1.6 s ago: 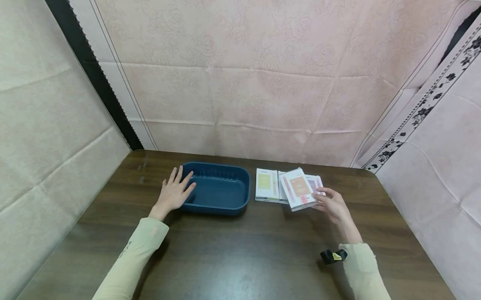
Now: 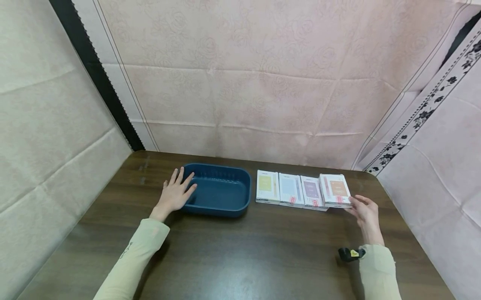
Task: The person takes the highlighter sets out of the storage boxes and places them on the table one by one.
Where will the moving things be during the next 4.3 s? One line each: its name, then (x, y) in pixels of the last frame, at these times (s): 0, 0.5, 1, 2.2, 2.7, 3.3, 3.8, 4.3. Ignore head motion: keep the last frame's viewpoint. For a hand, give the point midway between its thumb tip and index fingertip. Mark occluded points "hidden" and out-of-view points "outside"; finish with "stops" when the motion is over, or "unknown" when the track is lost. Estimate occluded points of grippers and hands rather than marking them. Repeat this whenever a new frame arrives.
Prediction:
right hand: (349, 197) (356, 200) (352, 203) (351, 205) (351, 205) (351, 206) (351, 206) (342, 203)

